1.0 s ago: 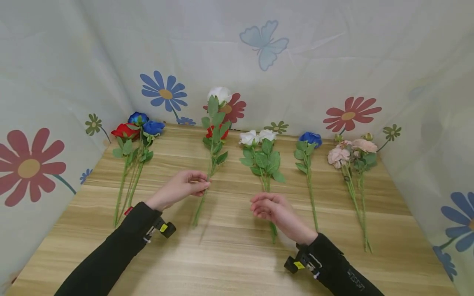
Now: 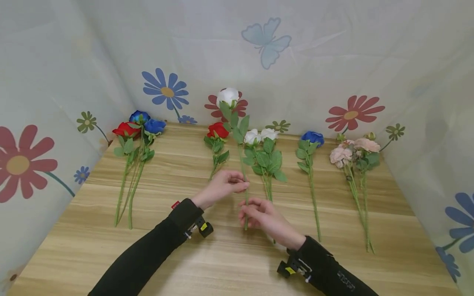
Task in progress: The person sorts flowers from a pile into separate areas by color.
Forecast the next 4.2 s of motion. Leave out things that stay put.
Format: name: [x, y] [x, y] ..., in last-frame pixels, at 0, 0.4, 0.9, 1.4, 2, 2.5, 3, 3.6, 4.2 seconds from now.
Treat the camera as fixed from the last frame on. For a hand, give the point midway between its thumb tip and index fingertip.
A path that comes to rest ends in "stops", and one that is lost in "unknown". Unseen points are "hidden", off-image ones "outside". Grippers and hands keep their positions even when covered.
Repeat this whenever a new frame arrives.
white rose: [240, 148] [242, 153] [261, 155] [278, 159] [272, 164] [267, 166] stops
left hand: [252, 183] [254, 185] [235, 176] [210, 174] [206, 177] [206, 177] [207, 178] [192, 174] [150, 163]
right hand: [245, 205] [250, 205] [266, 204] [281, 206] [278, 210] [278, 215] [278, 214] [270, 194] [244, 174]

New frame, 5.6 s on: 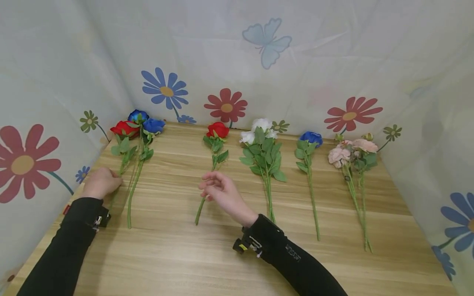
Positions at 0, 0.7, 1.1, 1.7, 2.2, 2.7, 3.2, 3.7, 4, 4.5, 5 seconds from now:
red rose: [122, 164] [120, 162] [118, 159] [124, 150] [146, 148] [176, 154] [198, 163] [205, 165] stops
left hand: [123, 181] [127, 176] [124, 172] [132, 164] [153, 161] [182, 164] [202, 175] [208, 179] [209, 183] [208, 188] [208, 187]
right hand: [208, 182] [216, 184] [220, 184] [232, 183] [250, 183] [264, 183] [273, 182] stops

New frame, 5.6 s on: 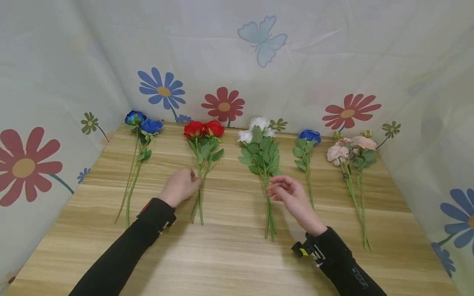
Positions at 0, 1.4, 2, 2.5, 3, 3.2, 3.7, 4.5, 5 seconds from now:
two-tone blue rose with thin stem: [135, 156] [135, 156] [132, 157] [128, 155] [129, 155] [129, 156] [138, 148] [195, 157] [210, 162]
left hand: [203, 179] [131, 169] [134, 175] [132, 177] [137, 172] [138, 171] [147, 170] [198, 184] [215, 189]
right hand: [274, 182] [203, 176] [175, 185] [173, 188] [179, 188] [184, 187] [198, 184] [220, 168] [215, 166]

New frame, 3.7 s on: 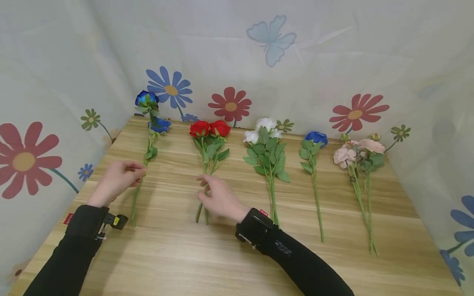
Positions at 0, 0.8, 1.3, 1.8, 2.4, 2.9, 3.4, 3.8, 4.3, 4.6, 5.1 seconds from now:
two-tone blue rose with thin stem: [147, 146] [203, 157] [219, 162] [223, 163] [236, 163] [253, 163] [291, 164] [316, 167] [320, 172] stops
left hand: [153, 168] [204, 183] [221, 189] [223, 186] [216, 173] [218, 171] [223, 173] stops
right hand: [203, 184] [225, 168] [221, 166] [224, 165] [234, 166] [253, 168] [290, 170] [315, 174] [320, 176] [316, 176] [321, 177]

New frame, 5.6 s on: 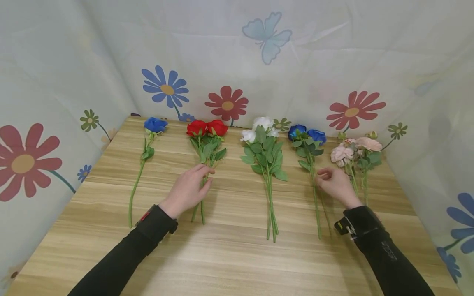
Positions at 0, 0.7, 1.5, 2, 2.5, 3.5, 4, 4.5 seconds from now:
left hand: [219, 176] [203, 174] [171, 174] [146, 176] [144, 183] [149, 185] [153, 185] [157, 180]
right hand: [318, 175] [294, 169] [248, 165] [227, 165] [219, 169] [222, 171] [221, 173] [224, 174]

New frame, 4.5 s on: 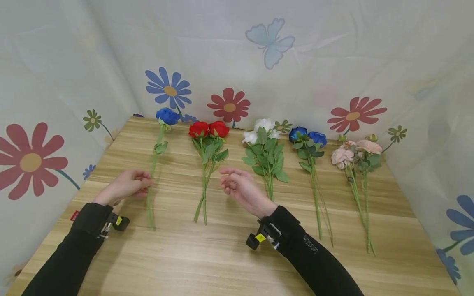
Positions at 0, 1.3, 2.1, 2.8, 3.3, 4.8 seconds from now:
blue rose with thick stem: [155, 162] [214, 142] [239, 147] [248, 149] [274, 149] [317, 169]
left hand: [160, 180] [214, 174] [242, 175] [247, 174] [213, 171] [185, 174]
right hand: [226, 174] [242, 194] [238, 211] [253, 212] [278, 212] [323, 222]

